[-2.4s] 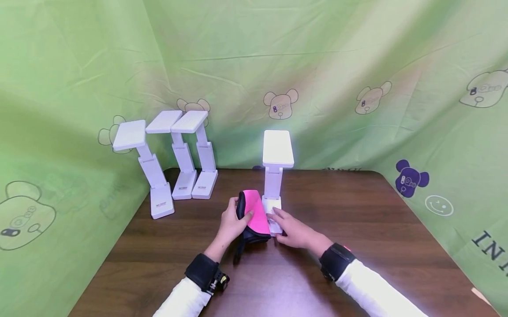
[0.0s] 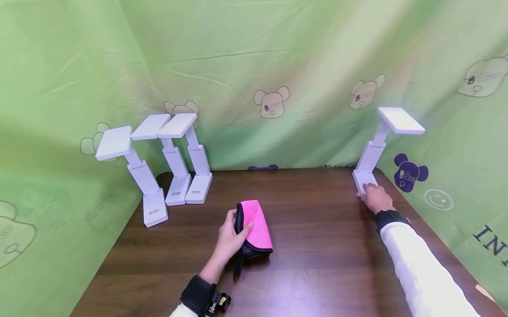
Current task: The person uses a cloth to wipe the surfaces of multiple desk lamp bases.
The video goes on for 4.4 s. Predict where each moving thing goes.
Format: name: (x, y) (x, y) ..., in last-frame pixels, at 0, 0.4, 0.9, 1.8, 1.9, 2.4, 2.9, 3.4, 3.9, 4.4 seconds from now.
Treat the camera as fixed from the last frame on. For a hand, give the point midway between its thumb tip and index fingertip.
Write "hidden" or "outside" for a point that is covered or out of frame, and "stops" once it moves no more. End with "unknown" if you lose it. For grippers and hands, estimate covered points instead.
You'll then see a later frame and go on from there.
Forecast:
pink and black cloth: (255, 229) (255, 226) (267, 208) (276, 210) (276, 210) (275, 216) (287, 214) (292, 218) (291, 222) (292, 223)
white folding desk lamp: (198, 157) (198, 157) (198, 157) (198, 157) (198, 157) (198, 157) (198, 157) (197, 157) (200, 160) (213, 167)
left hand: (246, 220) (247, 216) (261, 204) (275, 204) (274, 203) (278, 209) (227, 191) (200, 198) (207, 201) (223, 210)
right hand: (366, 191) (369, 188) (282, 199) (280, 198) (281, 199) (281, 201) (293, 198) (296, 202) (293, 207) (295, 208)

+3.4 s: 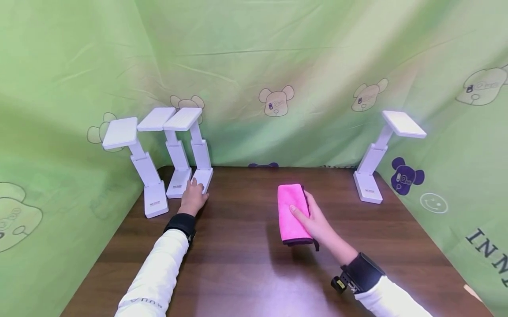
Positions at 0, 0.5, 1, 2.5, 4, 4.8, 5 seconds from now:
pink and black cloth: (293, 214) (292, 218) (293, 219) (269, 212) (276, 216) (281, 238) (287, 241)
white folding desk lamp: (200, 151) (203, 155) (217, 162) (277, 190) stops
left hand: (202, 192) (208, 196) (224, 205) (268, 247) (271, 236) stops
right hand: (298, 199) (295, 203) (296, 205) (269, 215) (278, 215) (277, 236) (283, 240)

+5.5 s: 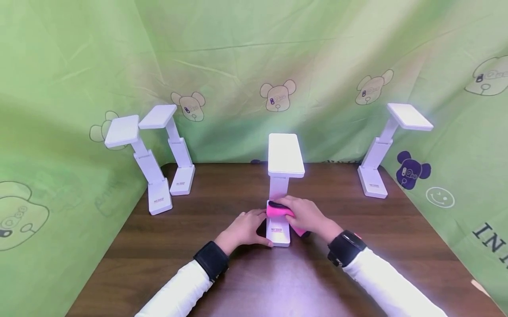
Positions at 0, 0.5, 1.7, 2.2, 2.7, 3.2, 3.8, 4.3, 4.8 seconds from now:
pink and black cloth: (282, 212) (286, 224) (286, 241) (303, 234) (271, 239) (295, 239) (276, 239) (292, 240) (310, 218)
right hand: (281, 210) (280, 221) (286, 240) (305, 234) (271, 237) (298, 239) (281, 238) (296, 242) (311, 207)

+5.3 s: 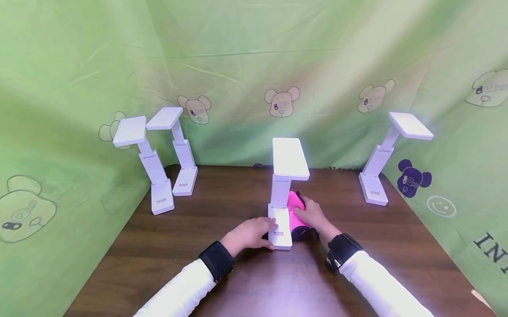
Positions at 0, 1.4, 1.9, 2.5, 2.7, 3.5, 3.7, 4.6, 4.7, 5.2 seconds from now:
pink and black cloth: (296, 217) (311, 227) (296, 219) (311, 257) (311, 241) (300, 230) (306, 246) (270, 258) (268, 256) (290, 256)
right hand: (299, 207) (310, 215) (298, 209) (304, 236) (309, 225) (299, 216) (300, 231) (269, 258) (268, 257) (290, 257)

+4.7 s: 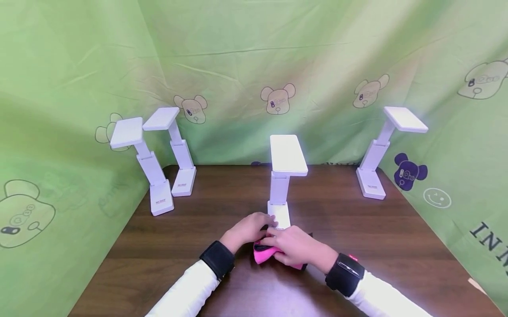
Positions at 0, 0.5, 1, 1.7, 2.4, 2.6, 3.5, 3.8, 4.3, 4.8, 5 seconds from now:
pink and black cloth: (268, 253) (290, 252) (304, 246) (269, 253) (308, 251) (285, 259) (303, 249) (315, 236) (282, 222) (273, 221) (268, 219)
left hand: (275, 232) (275, 235) (275, 234) (275, 232) (275, 234) (275, 234) (275, 234) (275, 233) (278, 212) (271, 208) (266, 206)
right hand: (268, 254) (290, 253) (301, 247) (271, 254) (309, 255) (288, 260) (306, 248) (313, 231) (286, 210) stops

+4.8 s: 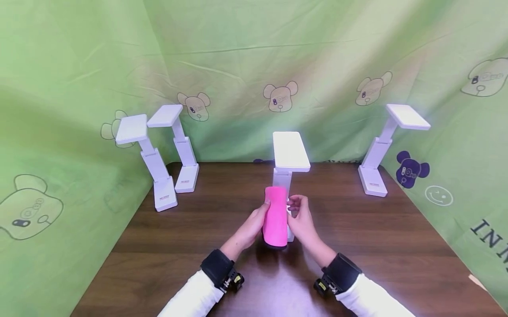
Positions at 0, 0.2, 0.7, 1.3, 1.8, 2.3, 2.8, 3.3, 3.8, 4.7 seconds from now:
pink and black cloth: (275, 217) (270, 216) (257, 211) (263, 213) (260, 239) (254, 214) (262, 208) (262, 230) (261, 246) (257, 209)
left hand: (273, 205) (269, 203) (251, 201) (263, 204) (268, 227) (252, 204) (260, 201) (266, 219) (266, 232) (256, 198)
right hand: (288, 207) (286, 208) (286, 229) stops

